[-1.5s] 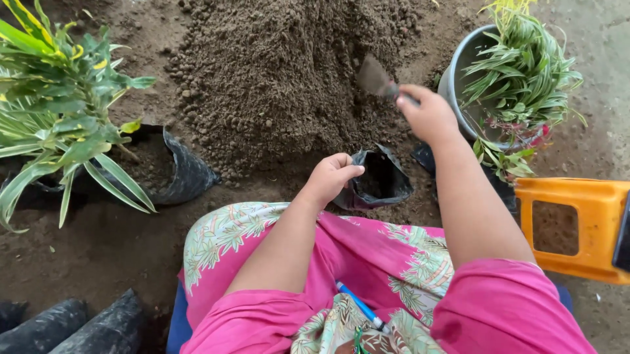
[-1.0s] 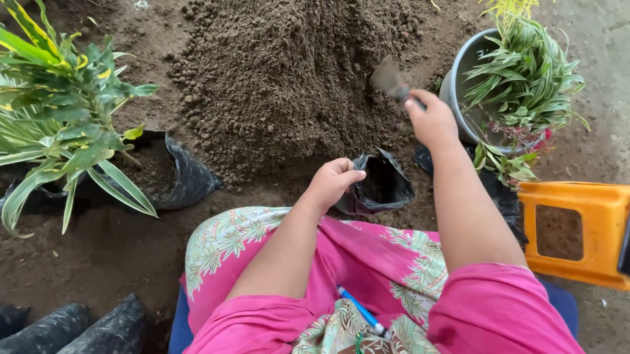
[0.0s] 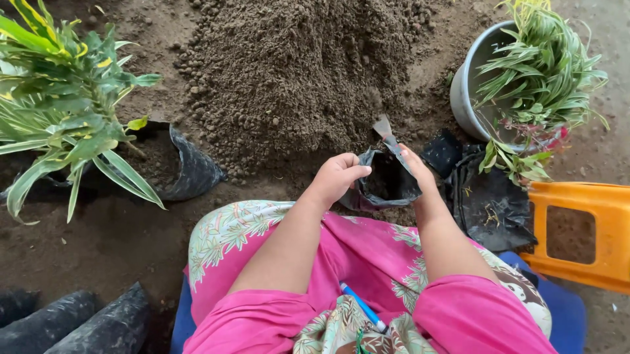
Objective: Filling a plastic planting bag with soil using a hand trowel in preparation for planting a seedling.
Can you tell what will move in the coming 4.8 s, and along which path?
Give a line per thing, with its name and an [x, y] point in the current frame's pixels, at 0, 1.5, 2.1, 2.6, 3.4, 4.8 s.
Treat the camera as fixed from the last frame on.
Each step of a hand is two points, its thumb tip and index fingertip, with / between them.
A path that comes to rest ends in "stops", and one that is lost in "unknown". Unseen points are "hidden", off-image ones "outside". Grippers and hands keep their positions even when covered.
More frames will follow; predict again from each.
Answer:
hand trowel with red and black handle: [389, 139] [364, 118] [327, 32] [349, 96] [351, 79] [381, 11]
right hand: [400, 150]/[395, 144] [375, 129]/[375, 115] [341, 42]/[336, 33] [361, 104]/[358, 96] [361, 94]/[358, 89] [402, 39]/[403, 34]

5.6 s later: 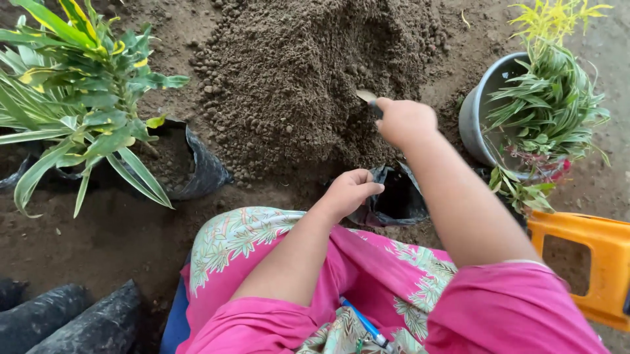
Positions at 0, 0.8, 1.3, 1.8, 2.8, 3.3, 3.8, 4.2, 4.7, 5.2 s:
hand trowel with red and black handle: [372, 102] [381, 115] [421, 108] [389, 141] [432, 206] [441, 156] [392, 151] [409, 150] [455, 184] [425, 227]
small black plastic planting bag: [394, 198] [394, 197] [393, 198] [395, 197] [390, 206] [393, 199] [393, 198] [394, 198] [393, 202] [396, 214]
left hand: [380, 187]/[370, 193] [381, 188]/[371, 194] [382, 187]/[364, 191] [381, 186]/[371, 191] [377, 185]/[370, 189] [379, 185]/[372, 189] [380, 185]/[371, 191] [379, 185]/[371, 190] [379, 186]/[372, 190] [380, 205]/[374, 197]
right hand: [378, 122]/[380, 104] [395, 129]/[396, 116] [439, 123]/[435, 119] [395, 143]/[398, 146] [446, 234]/[451, 215] [455, 181]/[457, 167] [404, 163]/[403, 158] [423, 165]/[420, 159] [480, 207]/[472, 193] [432, 257]/[439, 242]

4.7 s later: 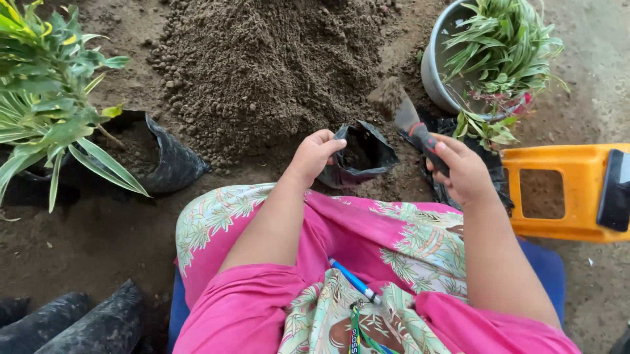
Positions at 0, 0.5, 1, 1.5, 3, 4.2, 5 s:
hand trowel with red and black handle: [413, 127] [392, 172] [399, 176] [402, 160] [398, 118] [408, 111] [366, 126]
small black plastic planting bag: [359, 155] [363, 166] [358, 170] [361, 168] [366, 157] [362, 160] [369, 158]
left hand: [344, 143]/[338, 149] [347, 161]/[341, 155] [338, 167]/[331, 165] [324, 171]/[320, 164] [334, 146]/[334, 154] [339, 148]/[337, 164] [346, 146]/[339, 163]
right hand: [439, 143]/[431, 132] [403, 199]/[407, 184] [409, 205]/[413, 188] [409, 192]/[420, 174] [399, 160]/[406, 143] [412, 141]/[418, 132] [377, 138]/[372, 140]

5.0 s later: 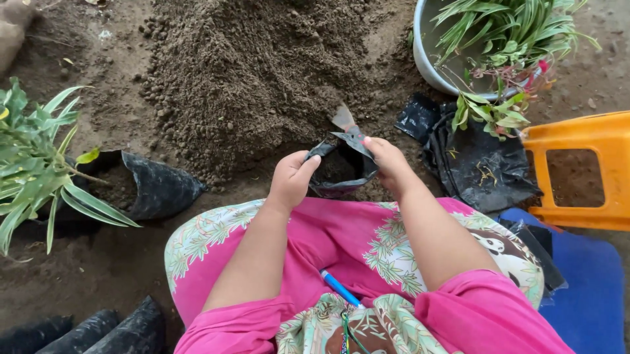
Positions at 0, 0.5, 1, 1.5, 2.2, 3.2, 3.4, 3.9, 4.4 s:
hand trowel with red and black handle: [350, 127] [370, 115] [387, 136] [352, 109] [356, 130] [382, 115] [387, 134] [396, 120] [350, 132]
left hand: [314, 158]/[308, 176] [311, 154]/[317, 167] [310, 153]/[320, 161] [310, 153]/[318, 166] [312, 155]/[321, 163] [311, 154]/[315, 169] [310, 153]/[320, 161] stops
right hand: [362, 139]/[360, 140] [395, 132]/[391, 127] [419, 156]/[418, 130] [362, 140]/[364, 117] [380, 134]/[376, 135] [413, 131]/[405, 124] [426, 149]/[417, 136] [425, 148]/[426, 127] [372, 150]/[376, 142]

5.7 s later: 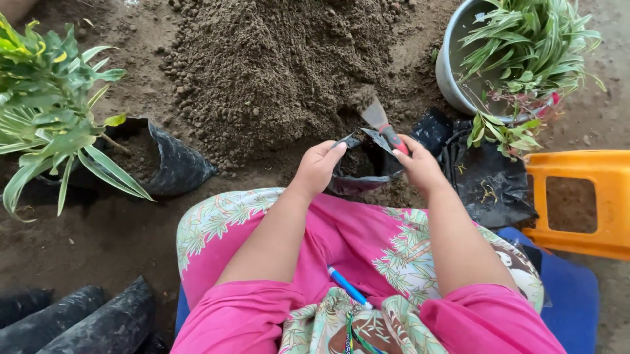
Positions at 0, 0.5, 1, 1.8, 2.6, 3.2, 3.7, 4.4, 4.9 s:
hand trowel with red and black handle: [382, 126] [420, 152] [332, 88] [347, 82] [362, 107] [384, 110] [398, 161] [417, 164] [402, 123]
left hand: [339, 148]/[346, 155] [343, 143]/[331, 161] [344, 147]/[351, 152] [345, 147]/[353, 153] [344, 147]/[352, 152] [344, 145]/[351, 150] [339, 141]/[346, 149] [339, 141]/[344, 150] [339, 141]/[338, 143]
right hand: [394, 156]/[395, 138] [453, 182]/[449, 152] [348, 112]/[347, 94] [358, 98]/[354, 78] [374, 128]/[375, 106] [396, 137]/[400, 115] [420, 193]/[420, 170] [430, 200]/[442, 175] [398, 164]/[413, 153]

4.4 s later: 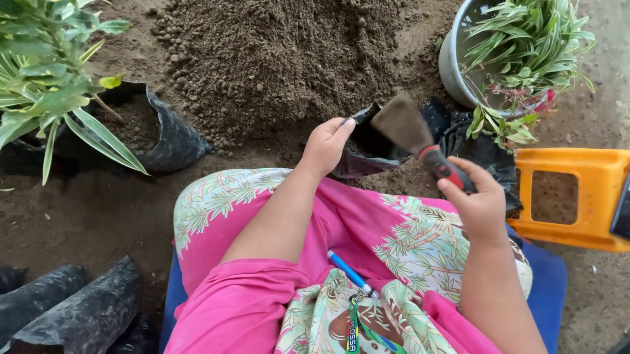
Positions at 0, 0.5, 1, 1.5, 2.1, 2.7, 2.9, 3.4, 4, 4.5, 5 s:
hand trowel with red and black handle: [426, 150] [414, 109] [415, 111] [380, 112] [369, 114] [424, 126] [427, 147] [408, 154] [379, 113] [364, 113] [396, 112]
left hand: [348, 124]/[352, 133] [352, 122]/[351, 125] [354, 127]/[353, 129] [354, 127]/[352, 129] [351, 126]/[350, 129] [348, 123]/[348, 126] [349, 121]/[346, 127] [344, 120]/[344, 123] [356, 134]/[355, 135] [355, 131]/[355, 134] [350, 127]/[351, 130]
right hand: [437, 187]/[450, 163] [405, 150]/[421, 140] [408, 152]/[424, 141] [396, 135]/[403, 132] [391, 138]/[388, 135] [447, 148]/[444, 139] [452, 177]/[451, 161] [425, 186]/[432, 164] [398, 136]/[399, 130] [389, 134]/[385, 136] [419, 132]/[416, 126]

